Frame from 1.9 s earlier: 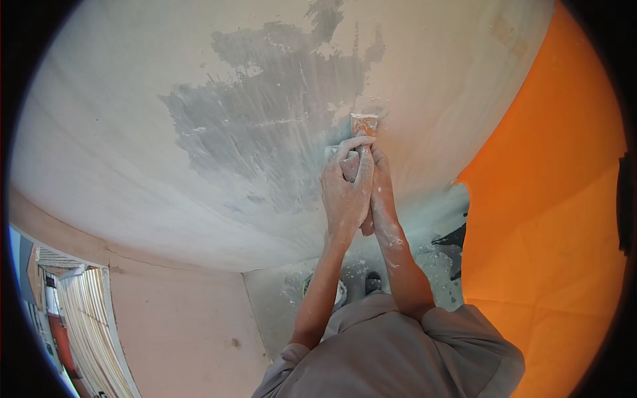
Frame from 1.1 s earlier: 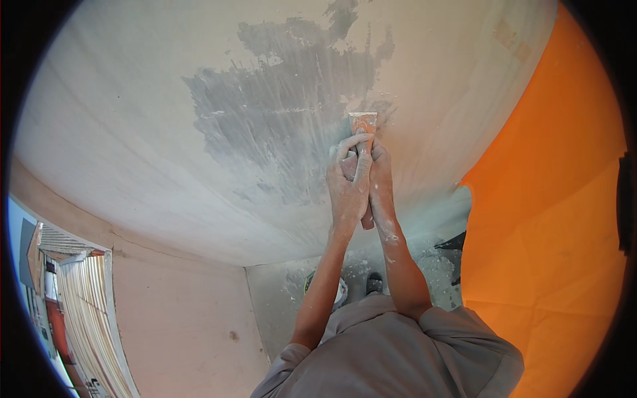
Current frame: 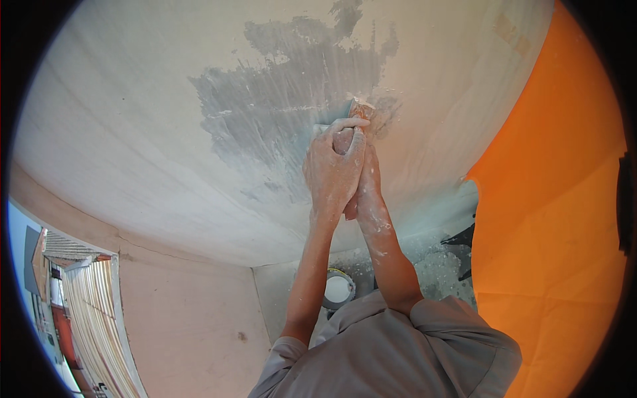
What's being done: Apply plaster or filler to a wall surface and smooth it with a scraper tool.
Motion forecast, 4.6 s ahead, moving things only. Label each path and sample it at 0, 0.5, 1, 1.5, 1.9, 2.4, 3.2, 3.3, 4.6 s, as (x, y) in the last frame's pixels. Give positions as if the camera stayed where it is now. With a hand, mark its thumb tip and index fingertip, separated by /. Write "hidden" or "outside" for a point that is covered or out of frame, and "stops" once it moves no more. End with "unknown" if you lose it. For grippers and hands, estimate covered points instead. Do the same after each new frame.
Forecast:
narrow metal scraper with dark handle: (361, 113) (354, 124) (356, 126) (366, 110) (368, 119) (379, 97) (372, 227) (371, 231) (335, 251)
wide brownish putty knife: (343, 142) (338, 156) (341, 162) (352, 141) (360, 157) (377, 125) (306, 226) (307, 228) (313, 249)
left hand: (360, 134)/(362, 128) (353, 142)/(355, 133) (360, 147)/(362, 136) (365, 132)/(362, 120) (376, 142)/(373, 125) (382, 118)/(377, 109) (284, 200)/(306, 182) (285, 202)/(308, 183) (289, 232)/(299, 230)
right hand: (362, 127)/(345, 135) (355, 140)/(335, 142) (361, 138)/(344, 144) (370, 131)/(343, 131) (376, 133)/(352, 136) (380, 124)/(352, 123) (375, 239)/(368, 228) (375, 244)/(368, 232) (329, 267)/(337, 246)

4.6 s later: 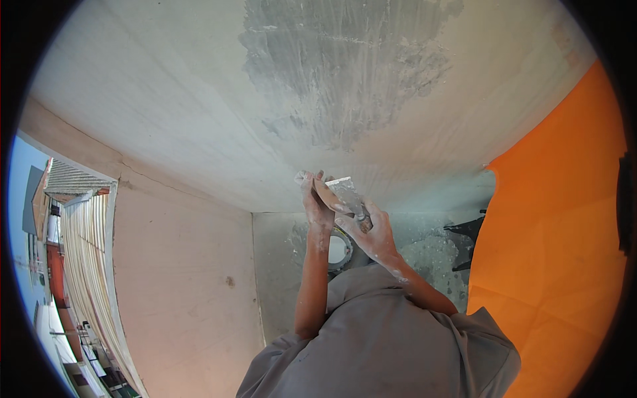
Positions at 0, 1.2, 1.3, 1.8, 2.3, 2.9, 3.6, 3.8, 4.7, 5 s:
narrow metal scraper with dark handle: (352, 201) (346, 226) (348, 227) (404, 201) (392, 179) (337, 110) (343, 144) (326, 144) (311, 141) (310, 134)
wide brownish putty knife: (327, 196) (300, 205) (300, 206) (293, 202) (292, 197) (266, 215) (257, 227) (252, 237) (292, 204) (286, 207)
left hand: (307, 173)/(317, 174) (253, 194)/(275, 198) (253, 196)/(274, 201) (246, 191)/(267, 192) (252, 178)/(273, 186) (239, 190)/(247, 208) (233, 205)/(241, 221) (230, 210)/(240, 225) (292, 173)/(288, 163) (283, 177)/(280, 166)
right hand: (343, 216)/(355, 196) (364, 240)/(356, 219) (368, 240)/(357, 219) (406, 209)/(403, 198) (395, 188)/(394, 188) (346, 112)/(348, 105) (336, 144)/(346, 148) (321, 143)/(327, 144) (309, 137)/(312, 140) (305, 131)/(307, 139)

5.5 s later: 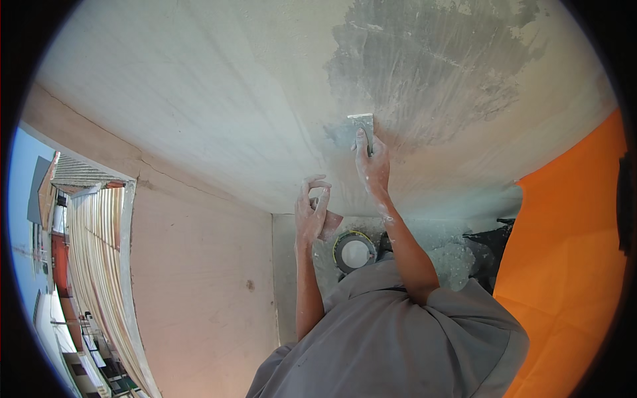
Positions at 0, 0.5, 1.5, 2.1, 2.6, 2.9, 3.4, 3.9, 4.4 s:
narrow metal scraper with dark handle: (364, 135) (361, 132) (356, 134) (361, 132) (353, 123) (344, 118) (337, 117) (329, 111) (333, 124)
wide brownish putty knife: (327, 221) (329, 223) (328, 234) (342, 224) (360, 206) (355, 206) (354, 204) (350, 208) (344, 215)
left hand: (326, 191)/(323, 179) (328, 193)/(327, 182) (323, 206)/(320, 196) (336, 187)/(337, 178) (342, 162)/(346, 158) (332, 161)/(339, 158) (334, 159)/(340, 159) (328, 158)/(331, 157) (316, 164)/(329, 170)
right hand: (361, 132)/(357, 150) (358, 130)/(355, 148) (348, 129)/(346, 143) (356, 131)/(355, 147) (347, 123)/(343, 140) (337, 118)/(334, 136) (328, 115)/(327, 134) (323, 110)/(317, 129) (327, 123)/(318, 136)

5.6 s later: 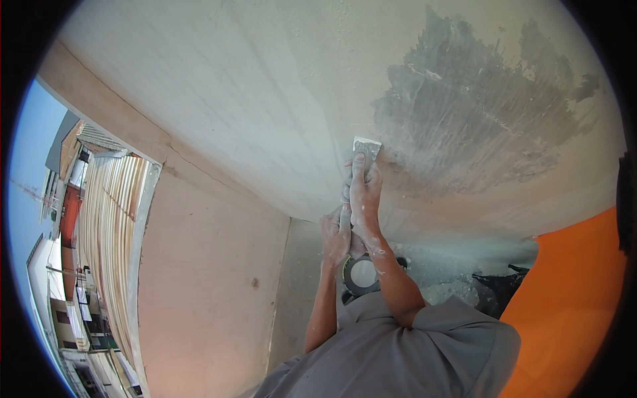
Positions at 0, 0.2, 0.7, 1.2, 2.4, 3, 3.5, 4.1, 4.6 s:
wide brownish putty knife: (356, 245) (350, 244) (352, 246) (367, 247) (355, 250) (366, 251) (352, 248) (370, 252) (359, 248)
left hand: (345, 207)/(349, 216) (340, 205)/(341, 210) (342, 204)/(344, 214) (349, 202)/(360, 223) (344, 213)/(346, 222) (353, 214)/(356, 225) (342, 208)/(342, 219) (355, 211)/(359, 228) (347, 207)/(349, 219)

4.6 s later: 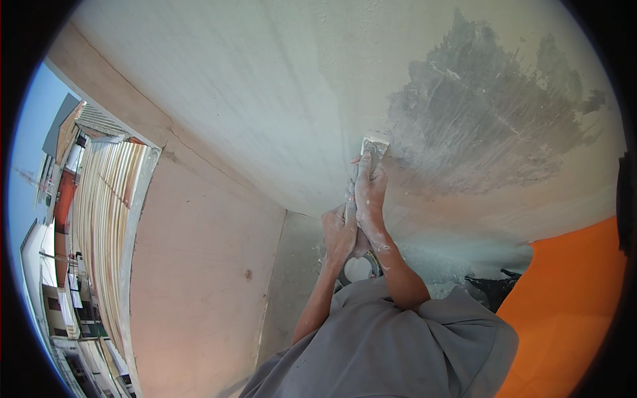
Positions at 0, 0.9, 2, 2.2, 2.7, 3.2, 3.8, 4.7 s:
narrow metal scraper with dark handle: (372, 155) (370, 152) (370, 152) (371, 151) (364, 140) (373, 158) (370, 155) (375, 137)
left hand: (351, 201)/(351, 213) (348, 196)/(345, 210) (349, 195)/(348, 210) (357, 199)/(358, 217) (353, 195)/(357, 207) (352, 204)/(350, 211) (352, 205)/(352, 214) (355, 186)/(352, 198)
right hand: (366, 154)/(353, 164) (363, 151)/(351, 162) (364, 150)/(352, 161) (364, 150)/(353, 161) (363, 142)/(344, 158) (369, 153)/(353, 167) (366, 149)/(353, 165) (370, 131)/(351, 144)

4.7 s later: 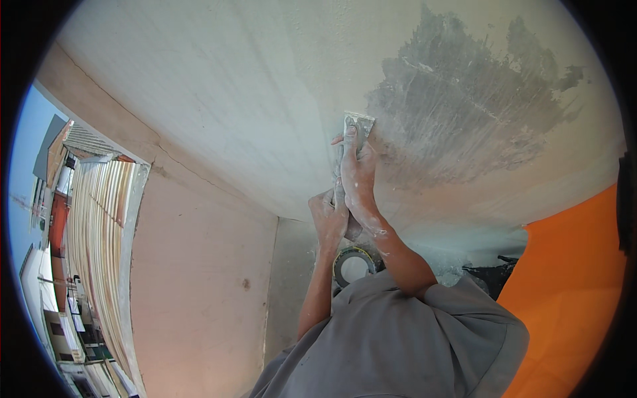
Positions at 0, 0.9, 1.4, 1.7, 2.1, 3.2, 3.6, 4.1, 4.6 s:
narrow metal scraper with dark handle: (356, 134) (354, 135) (352, 116) (360, 93) (362, 114) (367, 70) (365, 100) (359, 79) (367, 58)
wide brownish putty knife: (352, 227) (354, 222) (343, 217) (341, 202) (366, 216) (379, 200) (376, 214) (345, 202) (374, 193)
left hand: (341, 184)/(340, 196) (339, 177)/(341, 193) (328, 161)/(323, 191) (328, 145)/(319, 182) (350, 165)/(349, 191) (356, 132)/(350, 175) (357, 156)/(359, 185) (332, 132)/(326, 169) (357, 124)/(354, 164)
right hand: (351, 128)/(333, 143) (348, 125)/(332, 141) (348, 106)/(326, 124) (351, 89)/(323, 106) (359, 105)/(338, 123) (364, 60)/(334, 85) (360, 93)/(341, 113) (355, 65)/(325, 84) (358, 48)/(333, 74)

